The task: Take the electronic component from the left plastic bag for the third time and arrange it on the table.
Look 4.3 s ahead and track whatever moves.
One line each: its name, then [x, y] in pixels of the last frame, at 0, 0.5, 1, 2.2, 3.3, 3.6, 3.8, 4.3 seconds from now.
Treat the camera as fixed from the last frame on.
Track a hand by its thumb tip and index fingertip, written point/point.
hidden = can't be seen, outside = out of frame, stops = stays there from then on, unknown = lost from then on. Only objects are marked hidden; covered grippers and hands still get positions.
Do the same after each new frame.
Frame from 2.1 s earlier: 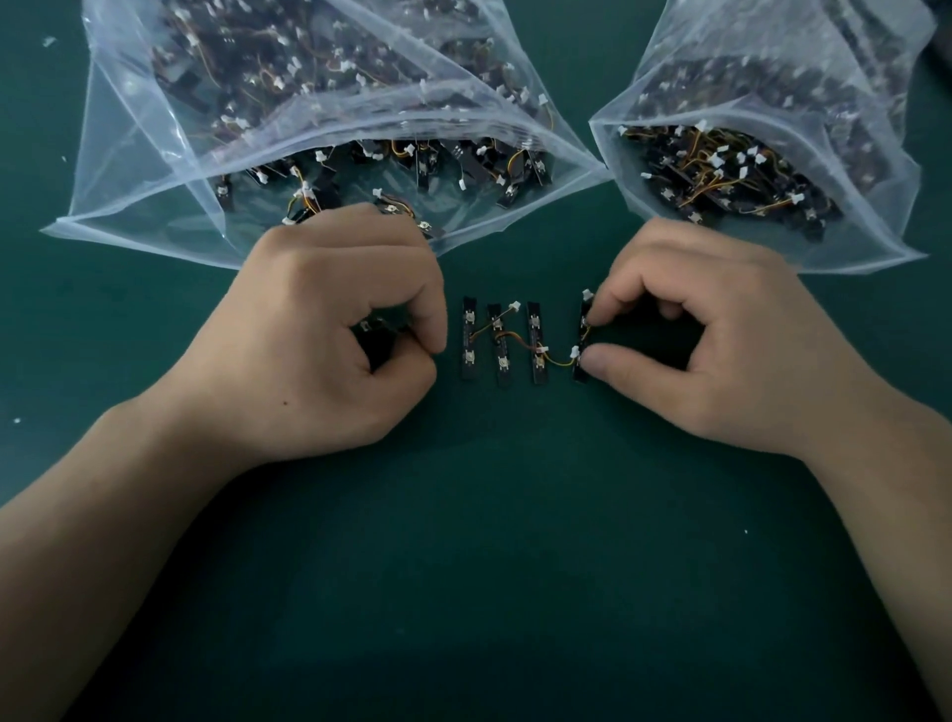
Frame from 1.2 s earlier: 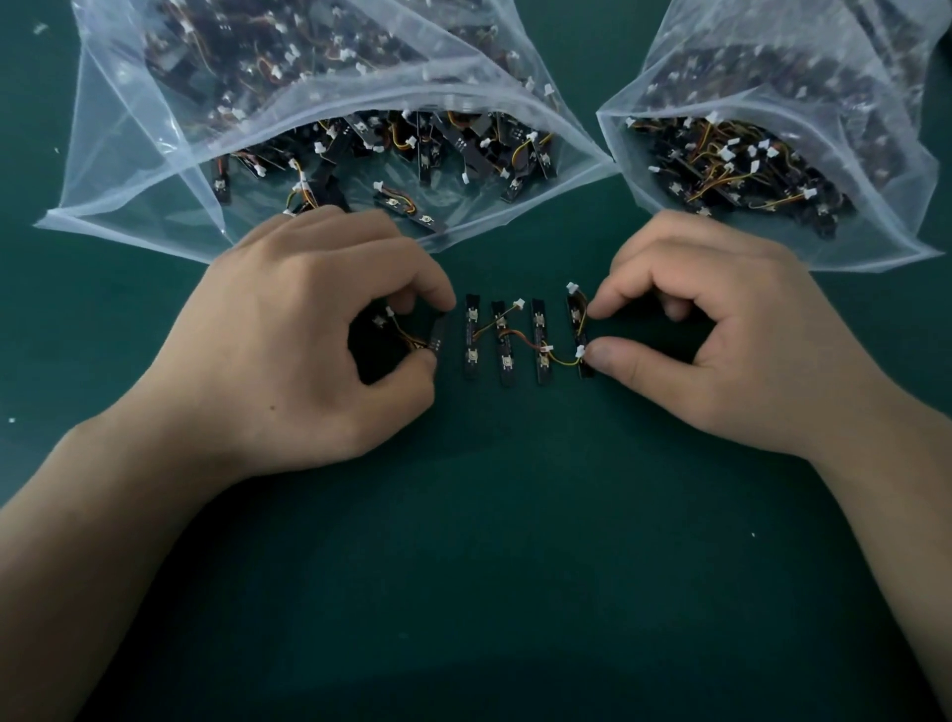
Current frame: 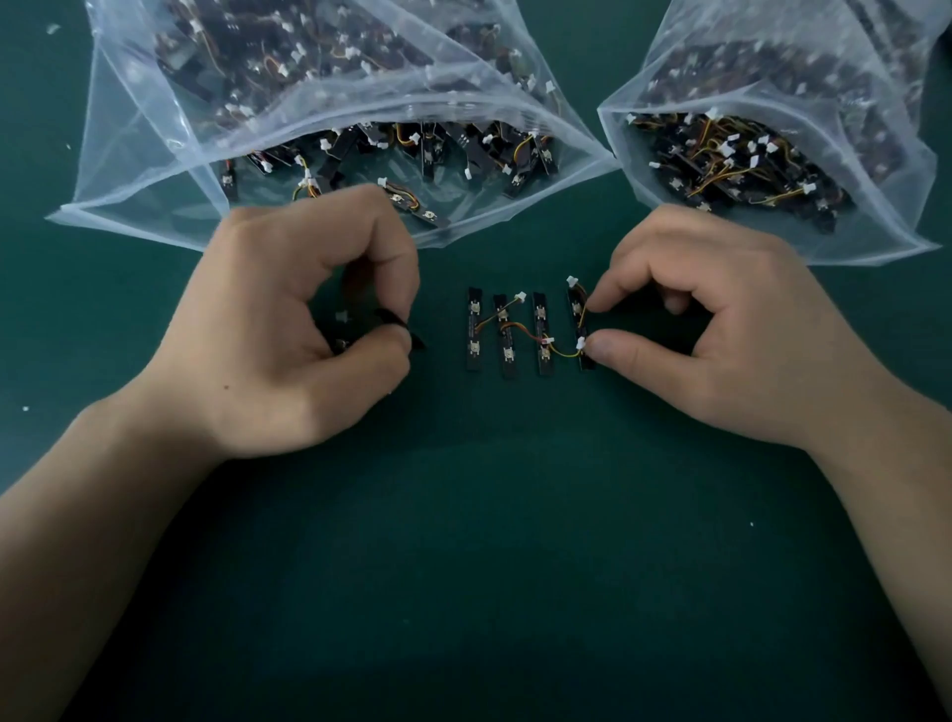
black circuit strip with orange wire: [399, 327] [437, 327] [437, 325] [438, 336] stops
black circuit strip with orange wire: hidden hidden hidden [389, 411] [434, 435] [443, 445] [441, 446] [449, 440]
left hand: [395, 331]/[382, 312] [410, 353]/[430, 327] [435, 359]/[453, 282] [382, 326]/[460, 210] [370, 283]/[437, 281] [371, 273]/[431, 278] [367, 274]/[427, 277] [370, 269]/[429, 264]
right hand: [589, 345]/[593, 316] [590, 343]/[592, 315] [590, 342]/[593, 316] [660, 241]/[629, 275] [507, 427]/[498, 435] [494, 432]/[513, 436] [478, 474]/[519, 467] [462, 468]/[464, 438]

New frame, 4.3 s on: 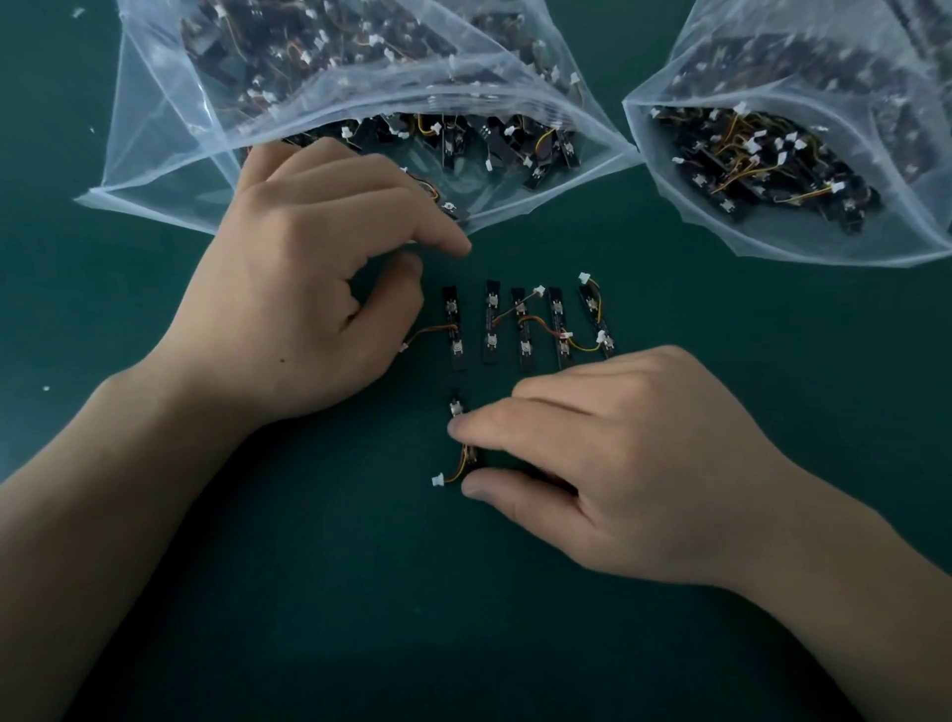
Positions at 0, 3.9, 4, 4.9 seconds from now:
black circuit strip with orange wire: hidden [514, 338] [514, 338] [593, 270]
right hand: [475, 460]/[477, 431] [549, 276]/[549, 297] [552, 268]/[553, 293] [645, 232]/[632, 249]

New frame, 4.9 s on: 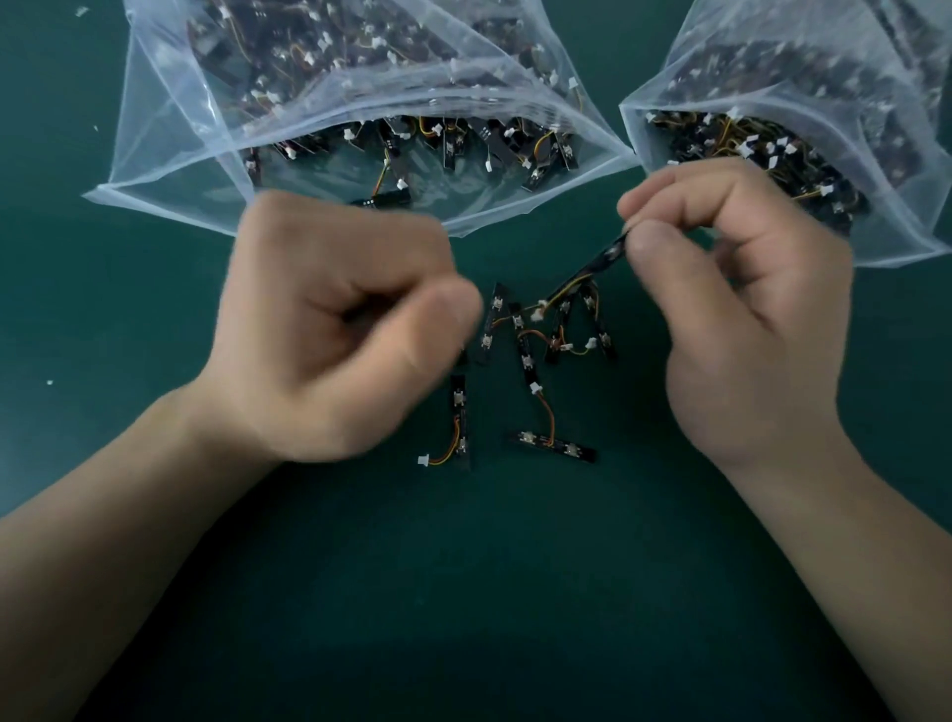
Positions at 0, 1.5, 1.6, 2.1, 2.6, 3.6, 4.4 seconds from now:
black circuit strip with orange wire: [598, 320] [573, 309] [571, 309] [596, 307] [593, 274] [593, 274] [590, 306]
black circuit strip with orange wire: [561, 327] [561, 327] [561, 327] [556, 321] [551, 321] [557, 317] [551, 306]
black circuit strip with orange wire: [525, 345] [525, 345] [525, 345] [525, 329] stops
black circuit strip with orange wire: [592, 268] [679, 325] [678, 325] [683, 331] [678, 322] [659, 332] [693, 318]
left hand: [467, 289]/[450, 314] [486, 309]/[500, 304] [494, 309]/[500, 302] [551, 356]/[525, 299] [532, 340]/[522, 292] [522, 329]/[522, 290] [502, 325]/[502, 301]
right hand: [642, 231]/[630, 248] [576, 334]/[560, 298] [575, 329]/[552, 294] [579, 334]/[568, 302] [593, 303]/[562, 288] [545, 346]/[543, 297] [577, 335]/[571, 292]

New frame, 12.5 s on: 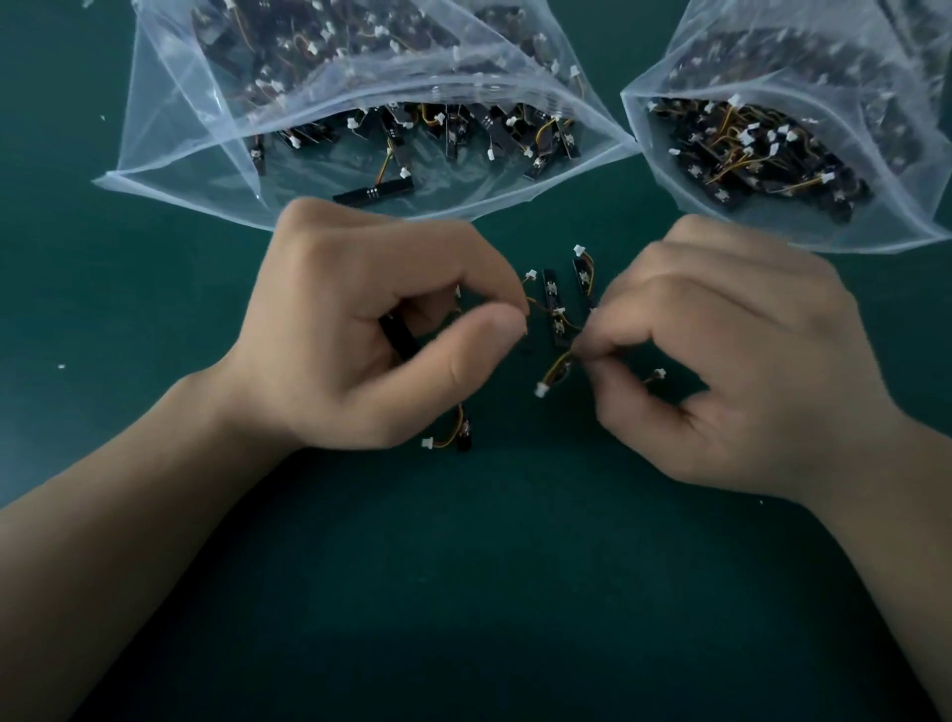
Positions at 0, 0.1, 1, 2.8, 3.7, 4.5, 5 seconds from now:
black circuit strip with orange wire: [571, 359] [568, 386] [546, 476] hidden hidden [572, 380] [572, 380]
right hand: [607, 318]/[598, 336] [602, 340]/[596, 359] [551, 471]/[580, 451] unknown

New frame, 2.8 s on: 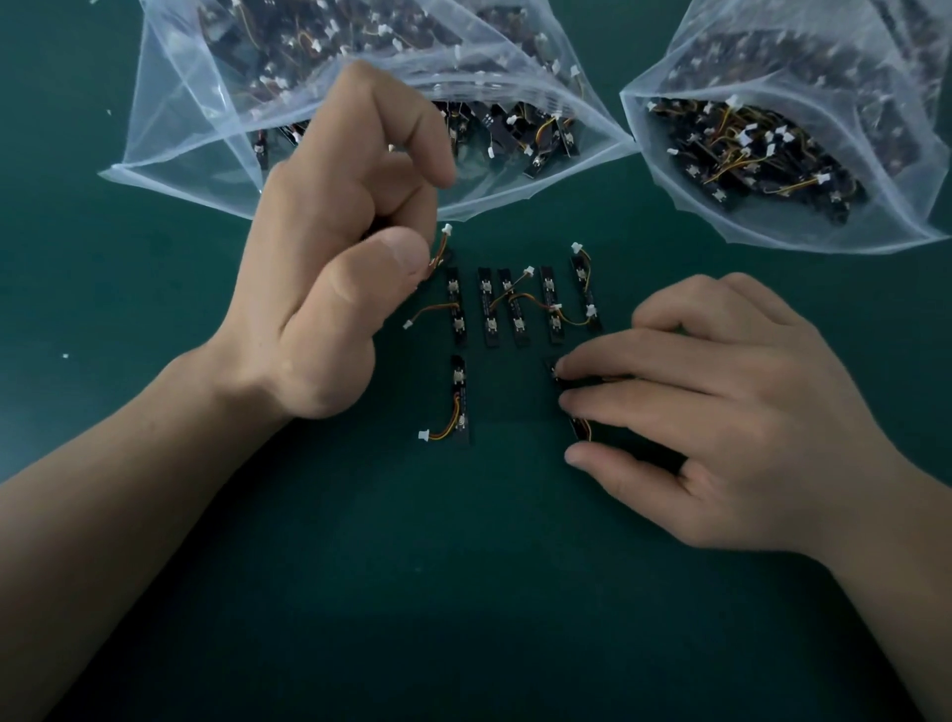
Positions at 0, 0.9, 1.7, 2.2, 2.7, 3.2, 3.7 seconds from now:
black circuit strip with orange wire: hidden hidden hidden hidden hidden [471, 289] [570, 327]

